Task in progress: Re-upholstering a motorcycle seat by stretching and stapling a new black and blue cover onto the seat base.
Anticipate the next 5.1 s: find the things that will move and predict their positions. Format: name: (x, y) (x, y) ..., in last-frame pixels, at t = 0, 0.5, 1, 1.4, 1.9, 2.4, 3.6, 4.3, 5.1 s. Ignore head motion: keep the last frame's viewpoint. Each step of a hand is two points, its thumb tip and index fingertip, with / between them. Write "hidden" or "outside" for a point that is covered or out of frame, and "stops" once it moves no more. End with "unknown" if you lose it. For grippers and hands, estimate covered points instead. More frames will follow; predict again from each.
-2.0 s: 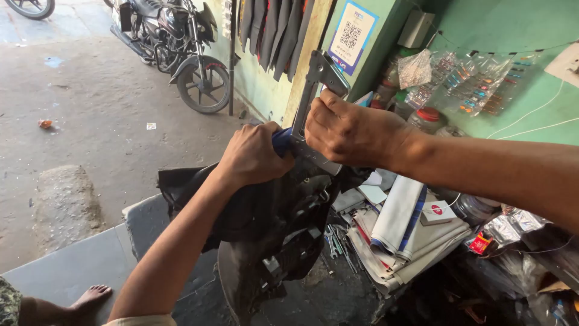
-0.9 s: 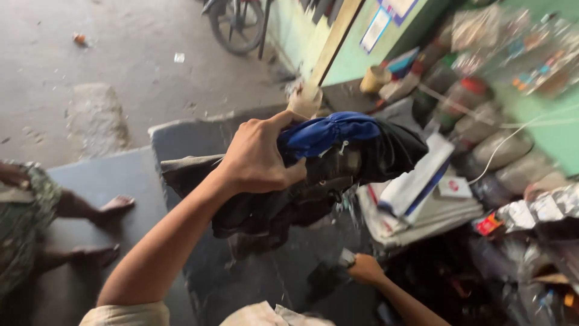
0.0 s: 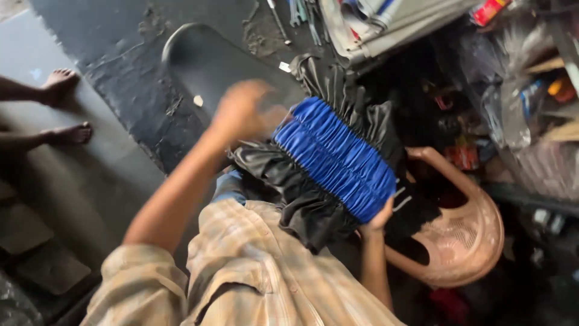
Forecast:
motorcycle seat with black and blue cover: (285, 136) (270, 93) (170, 44) (146, 49) (154, 65) (153, 83) (104, 54) (116, 59) (27, 100)
left hand: (283, 120)/(268, 93) (139, 74)/(136, 84) (201, 167)/(213, 177) (126, 103)/(110, 100) (124, 73)/(121, 62) (171, 179)/(169, 172) (125, 54)/(91, 40) outside outside
right hand: (394, 193)/(377, 177) (375, 86)/(388, 89) unknown

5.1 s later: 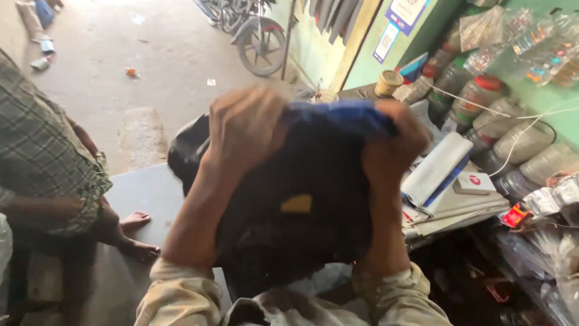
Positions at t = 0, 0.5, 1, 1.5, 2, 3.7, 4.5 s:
motorcycle seat with black and blue cover: (294, 186) (309, 197) (293, 163) (289, 183) (309, 166) (303, 172) (296, 171)
metal staple gun: hidden hidden hidden hidden (372, 224) (375, 176) (347, 180)
left hand: (291, 112)/(280, 108) (310, 236)/(311, 221) (270, 198)/(265, 182) (277, 181)/(314, 150) (273, 178)/(307, 137) (298, 176)/(322, 125) (281, 180)/(322, 116)
right hand: (375, 109)/(377, 111) (373, 232)/(372, 206) (334, 186)/(333, 160) (341, 184)/(333, 163) (352, 249)/(370, 232) (387, 199)/(377, 184) (370, 206)/(350, 179)

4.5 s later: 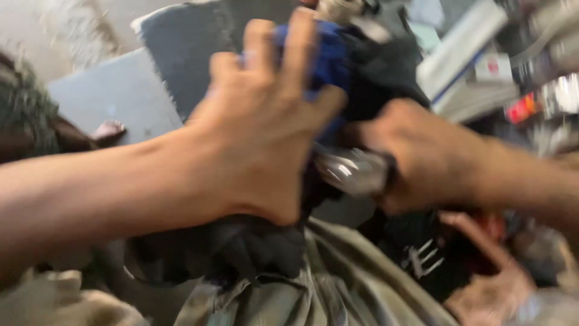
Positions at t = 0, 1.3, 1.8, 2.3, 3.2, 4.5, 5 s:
motorcycle seat with black and blue cover: (289, 172) (320, 126) (266, 155) (288, 164) (293, 153) (204, 142) (197, 119)
metal staple gun: (351, 168) hidden (305, 146) stops
left hand: (273, 186)/(313, 90) (327, 107)/(283, 60) (260, 155)/(235, 139) (228, 157)/(232, 160) (232, 155)/(235, 173) (240, 164)/(241, 166) (220, 115)/(210, 112)
right hand: (379, 194)/(353, 162) (342, 112)/(321, 116) (338, 122)/(320, 133) (331, 126)/(329, 130) (335, 133)/(335, 143) (292, 144)/(291, 127) (270, 68)/(268, 64)

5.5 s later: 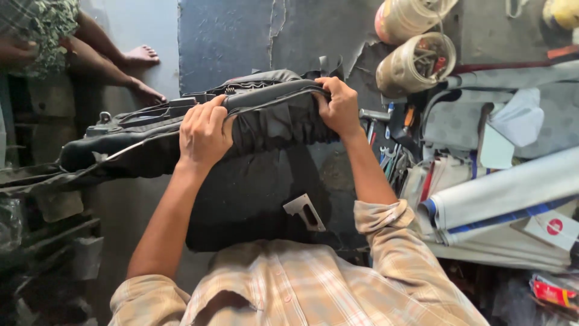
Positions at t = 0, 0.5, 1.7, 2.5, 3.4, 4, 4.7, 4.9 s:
motorcycle seat with black and blue cover: (208, 122) (207, 124) (186, 188) (192, 191) (191, 194) (188, 195) (191, 203) (189, 197)
metal staple gun: (304, 212) (304, 212) (304, 212) (300, 224) (319, 244) (335, 239) (323, 236) (323, 236)
left hand: (234, 118)/(225, 114) (226, 102)/(222, 91) (257, 220)/(251, 198) (297, 216)/(263, 174) (302, 222)/(275, 187) (298, 212)/(273, 175) (235, 232)/(226, 230) (229, 227)/(228, 228)
right hand: (315, 93)/(320, 85) (316, 81)/(314, 76) (294, 206)/(295, 200) (274, 237)/(296, 219) (319, 253)/(321, 253) (336, 255)/(336, 235) (251, 231)/(245, 228) (245, 225)/(241, 224)

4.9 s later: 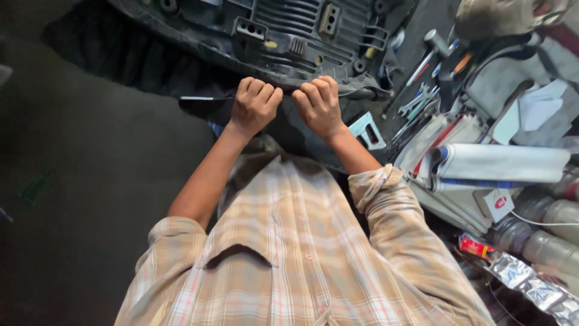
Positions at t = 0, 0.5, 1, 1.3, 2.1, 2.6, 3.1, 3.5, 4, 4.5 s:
motorcycle seat with black and blue cover: (249, 32) outside outside outside (257, 32) (253, 46) (250, 36) (244, 21) (243, 21) (264, 35)
metal staple gun: (365, 132) (365, 132) (365, 132) (369, 128) (375, 120) (332, 147) (284, 129) (278, 120) (281, 124) (346, 139)
left hand: (277, 91)/(276, 91) (354, 17)/(360, 3) (384, 5)/(377, 4) (323, 60)/(317, 57) (279, 81)/(243, 14) (276, 96)/(254, 18) (282, 103)/(273, 34) (276, 96)/(267, 36) (279, 92)/(267, 35) (291, 104)/(289, 47)
right hand: (296, 96)/(296, 91) (373, 29)/(379, 8) (396, 15)/(398, 8) (332, 64)/(333, 62) (354, 118)/(360, 115) (330, 159)/(331, 147) (277, 144)/(286, 131) (267, 131)/(274, 131) (268, 136)/(276, 135) (332, 143)/(344, 141)

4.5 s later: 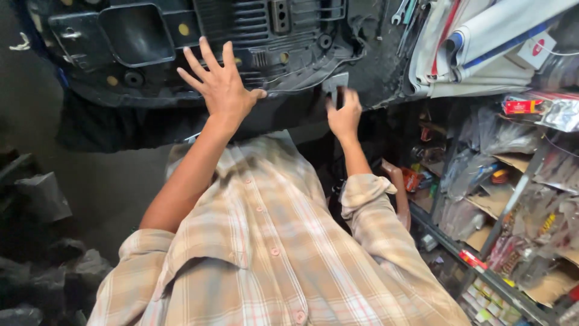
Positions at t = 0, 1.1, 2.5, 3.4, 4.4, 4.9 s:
motorcycle seat with black and blue cover: (199, 50) (197, 32) (211, 38) (203, 29) (229, 41) (279, 28)
metal staple gun: (336, 89) (365, 94) (344, 77) (309, 107) (349, 91) (373, 90)
left hand: (264, 95)/(227, 45) (307, 71)/(308, 65) (302, 76)/outside (307, 77)/(275, 10) (318, 81)/(288, 15) (302, 97)/(298, 39)
right hand: (324, 101)/(335, 92) (325, 62)/(326, 52) (332, 81)/(344, 76) (312, 113)/(316, 105) (348, 112)/(357, 102) (318, 106)/(303, 107)

